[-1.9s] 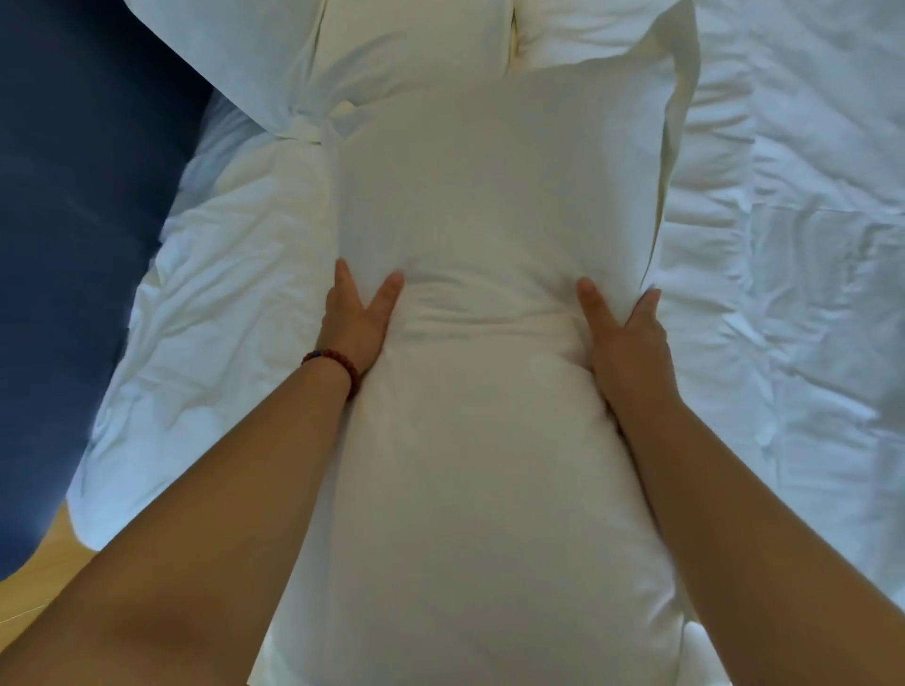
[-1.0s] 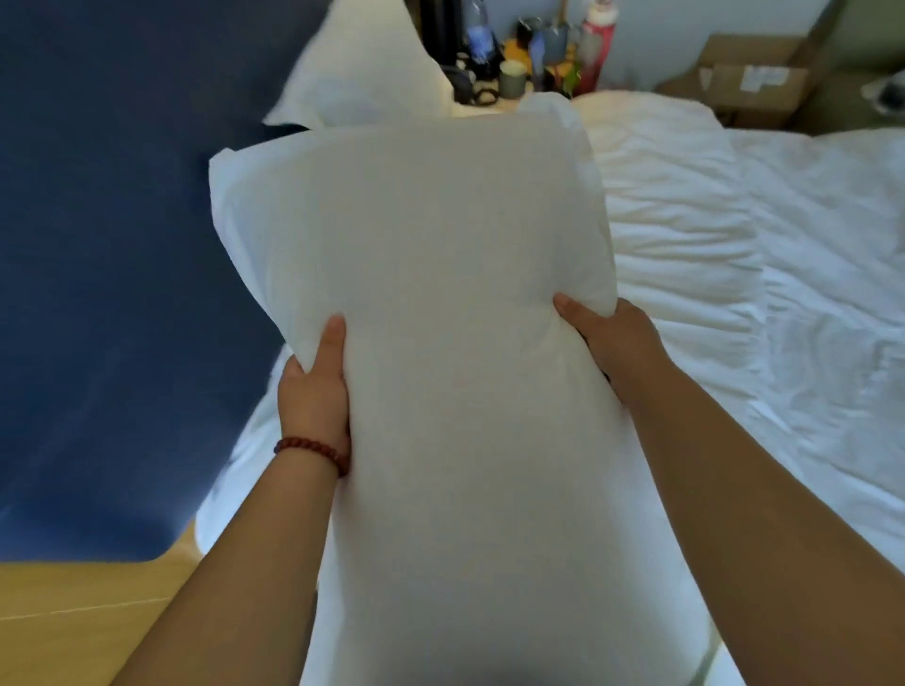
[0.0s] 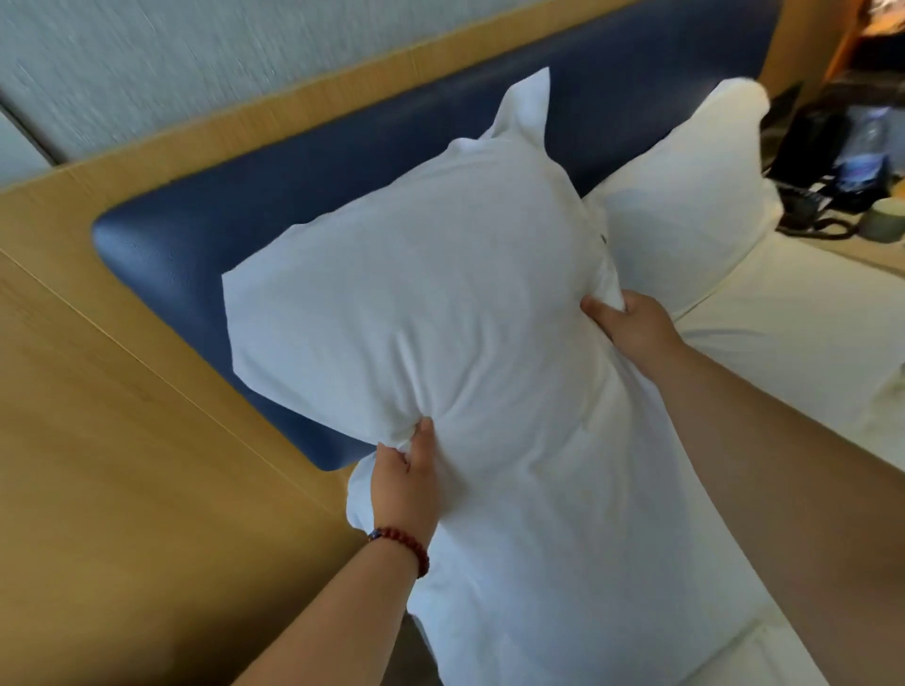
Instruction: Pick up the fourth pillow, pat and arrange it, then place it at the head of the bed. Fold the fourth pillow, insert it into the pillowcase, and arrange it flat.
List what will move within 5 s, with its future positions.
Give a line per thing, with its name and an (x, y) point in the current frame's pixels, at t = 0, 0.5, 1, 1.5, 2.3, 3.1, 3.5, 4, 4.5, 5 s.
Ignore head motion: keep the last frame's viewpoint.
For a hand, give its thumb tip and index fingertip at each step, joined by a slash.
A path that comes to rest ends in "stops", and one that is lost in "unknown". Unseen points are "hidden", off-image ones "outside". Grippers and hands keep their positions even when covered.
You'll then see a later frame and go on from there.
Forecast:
white pillow: (523, 410) (519, 444) (535, 417) (511, 424) (500, 429) (535, 431) (543, 429) (548, 426) (527, 439) (519, 434)
left hand: (417, 410)/(413, 473) (417, 457)/(419, 471) (479, 381)/(476, 328) (475, 408)/(491, 371) (526, 452)/(540, 423) (671, 492)/(684, 453) (670, 491)/(680, 455) (678, 505)/(682, 464) (633, 605)/(649, 552) (537, 620)/(566, 564)
right hand: (582, 295)/(586, 309) (582, 331)/(593, 322) (528, 379)/(558, 357) (506, 398)/(535, 386) (564, 519)/(604, 490) (770, 524)/(784, 493) outside/(891, 501) (770, 592)/(751, 609) outside outside

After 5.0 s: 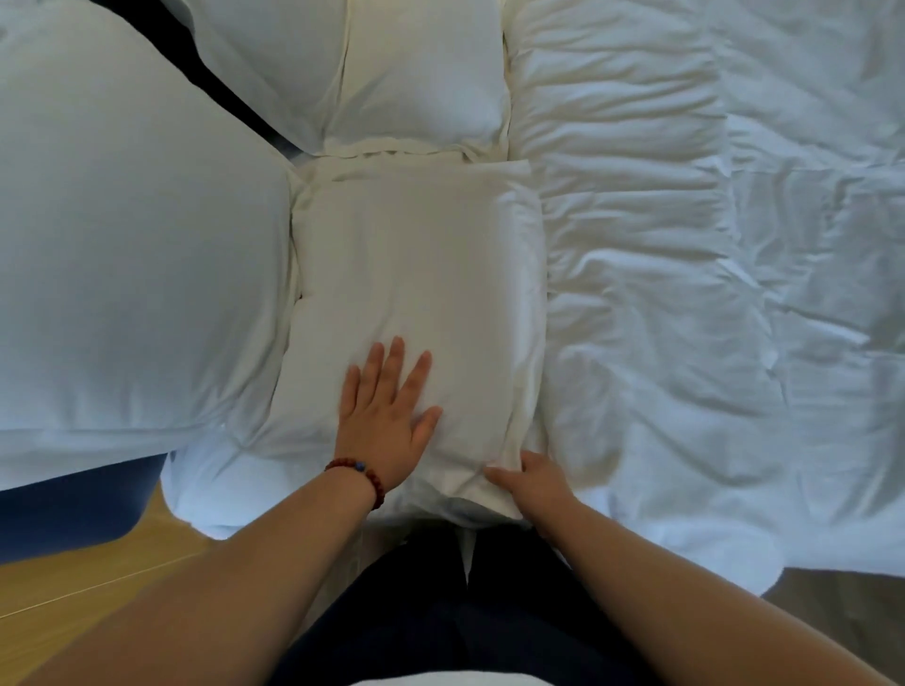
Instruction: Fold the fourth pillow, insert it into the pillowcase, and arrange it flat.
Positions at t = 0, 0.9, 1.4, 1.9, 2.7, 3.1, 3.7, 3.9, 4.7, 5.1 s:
white pillow: (290, 290) (283, 314) (280, 322) (279, 320) (265, 321) (251, 291) (260, 289) (265, 289) (263, 298) (232, 300)
left hand: (434, 406)/(419, 350) (286, 456)/(292, 455) (253, 448)/(264, 442) (208, 452)/(210, 438) (146, 466)/(139, 492) (112, 414)/(121, 480) (131, 421)/(179, 472) (153, 418)/(188, 476) (170, 457)/(184, 461) (120, 464)/(141, 499)
right hand: (484, 466)/(490, 462) (430, 479)/(426, 476) (376, 459)/(375, 462) (323, 460)/(330, 456) (324, 469)/(314, 501) (239, 298)/(244, 297) (270, 334)/(253, 356) (305, 336)/(283, 372) (277, 336)/(237, 396) (294, 333)/(246, 399)

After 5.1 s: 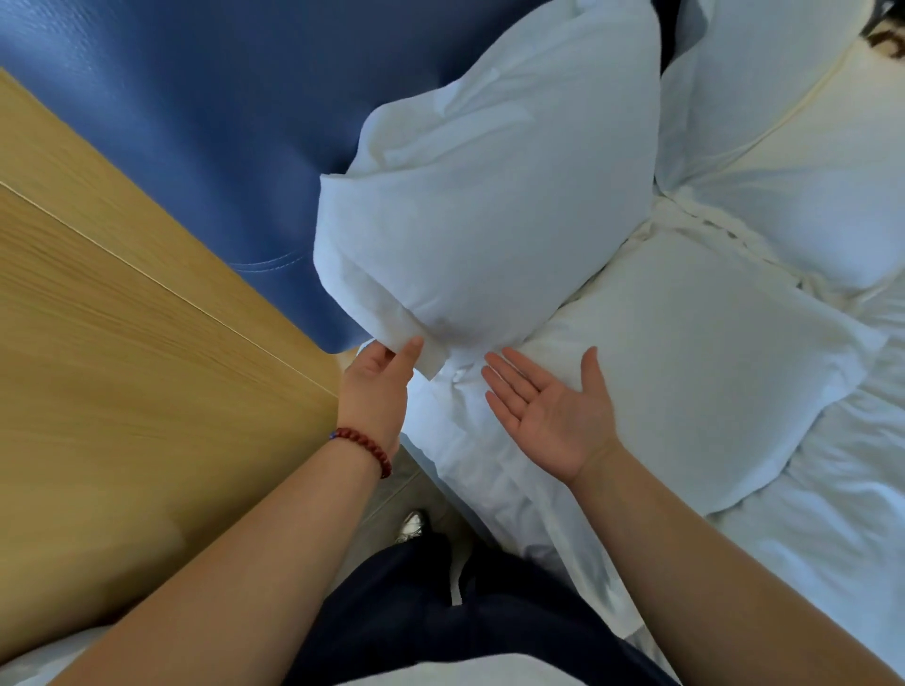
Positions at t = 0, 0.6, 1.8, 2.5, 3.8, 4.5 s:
white pillow: (580, 290) (573, 274) (534, 288) (540, 289) (613, 252) (601, 241)
left hand: (417, 334)/(410, 368) (294, 193)/(318, 183) (232, 224)/(247, 241) (359, 181)/(353, 141) (534, 122)/(518, 90) (475, 17)/(473, 60)
right hand: (587, 343)/(503, 354) (424, 74)/(374, 129) (383, 165)/(417, 181) (401, 157)/(389, 151) (590, 89)/(582, 98) outside/(610, 1)

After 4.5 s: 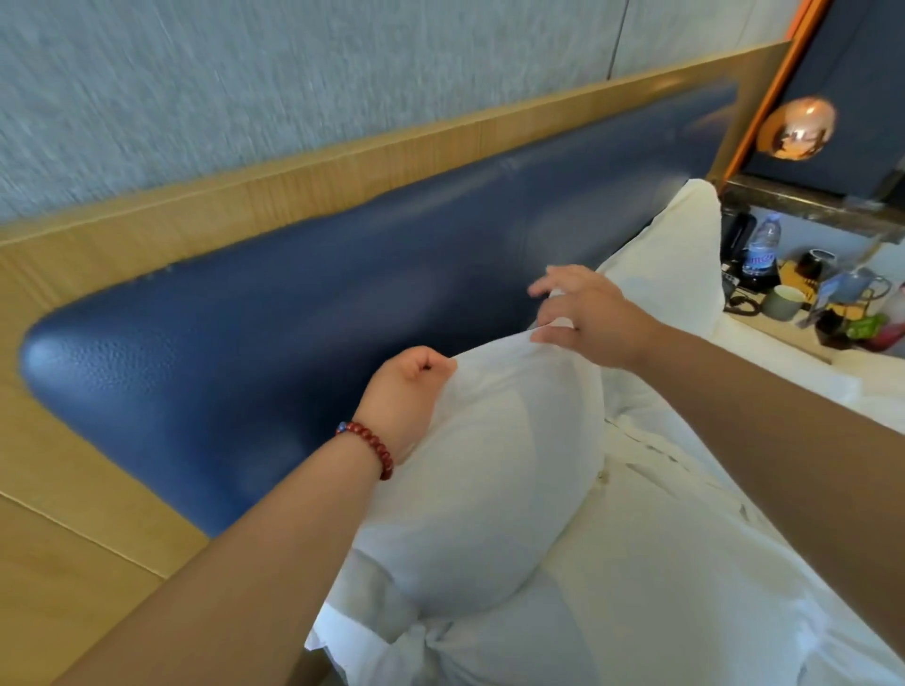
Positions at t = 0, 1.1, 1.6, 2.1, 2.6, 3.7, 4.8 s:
white pillow: (559, 523) (585, 512) (590, 520) (589, 526) (579, 534) (562, 543) (574, 513)
left hand: (449, 358)/(448, 382) (449, 388)/(454, 408) (454, 413)/(459, 426) (445, 414)/(447, 425) (413, 404)/(416, 378) (445, 489)/(416, 440) (568, 381)/(560, 339)
right hand: (535, 334)/(543, 337) (551, 252)/(561, 264) (571, 298)/(566, 315) (542, 318)/(541, 330) (493, 389)/(501, 409) (500, 404)/(491, 374) (581, 386)/(588, 366)

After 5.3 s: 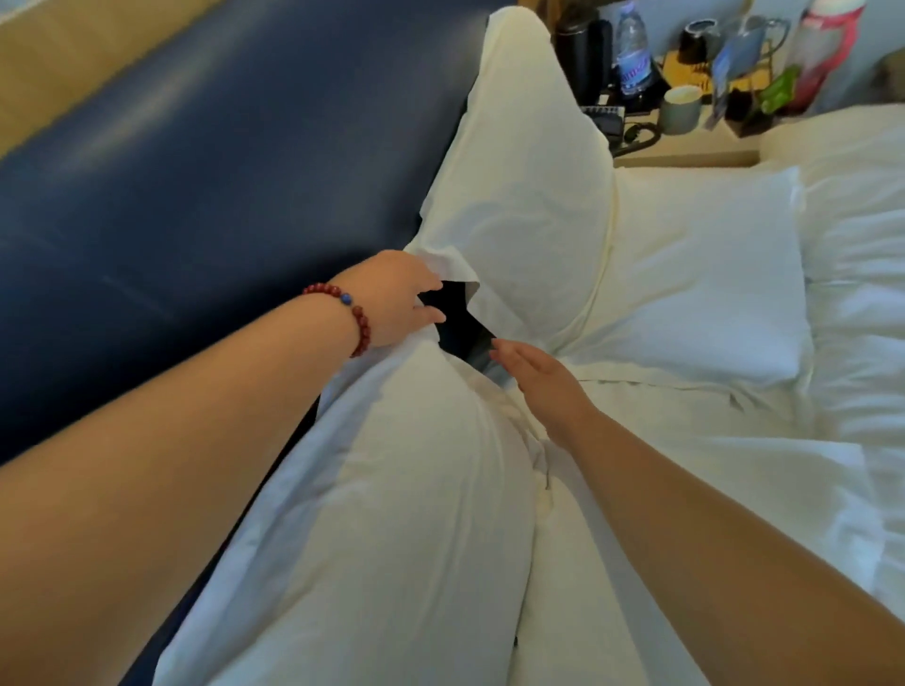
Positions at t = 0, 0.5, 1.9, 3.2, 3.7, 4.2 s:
white pillow: (523, 566) (527, 548) (510, 585) (525, 581) (525, 674) outside
left hand: (446, 306)/(441, 289) (434, 270)/(416, 293) (531, 409)/(524, 411) (659, 403)/(662, 417) (679, 628)/(672, 572) outside
right hand: (503, 347)/(491, 344) (507, 366)/(502, 382) (610, 442)/(612, 450) (726, 448)/(742, 461) (734, 595)/(735, 572) outside

